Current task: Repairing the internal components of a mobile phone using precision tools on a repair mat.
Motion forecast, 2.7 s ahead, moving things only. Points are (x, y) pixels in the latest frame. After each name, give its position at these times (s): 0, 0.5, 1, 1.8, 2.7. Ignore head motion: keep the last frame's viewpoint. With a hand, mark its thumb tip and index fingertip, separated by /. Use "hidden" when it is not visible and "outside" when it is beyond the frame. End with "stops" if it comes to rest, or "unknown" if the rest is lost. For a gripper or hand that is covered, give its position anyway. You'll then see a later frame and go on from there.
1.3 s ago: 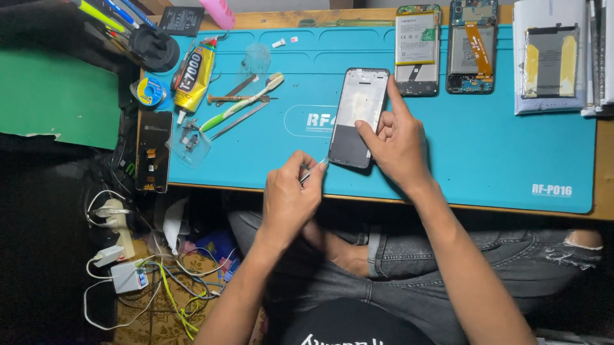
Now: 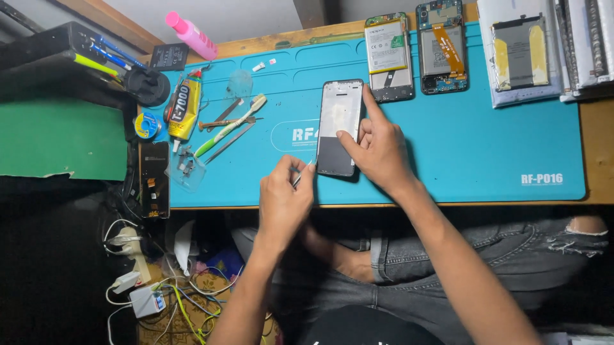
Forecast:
thin metal scraping tool: (300, 176) (305, 152) (308, 138) (304, 168) (308, 124)
left hand: (310, 168)/(306, 177) (312, 145)/(308, 156) (313, 129)/(311, 139) (313, 160)/(308, 171) (315, 115)/(311, 126)

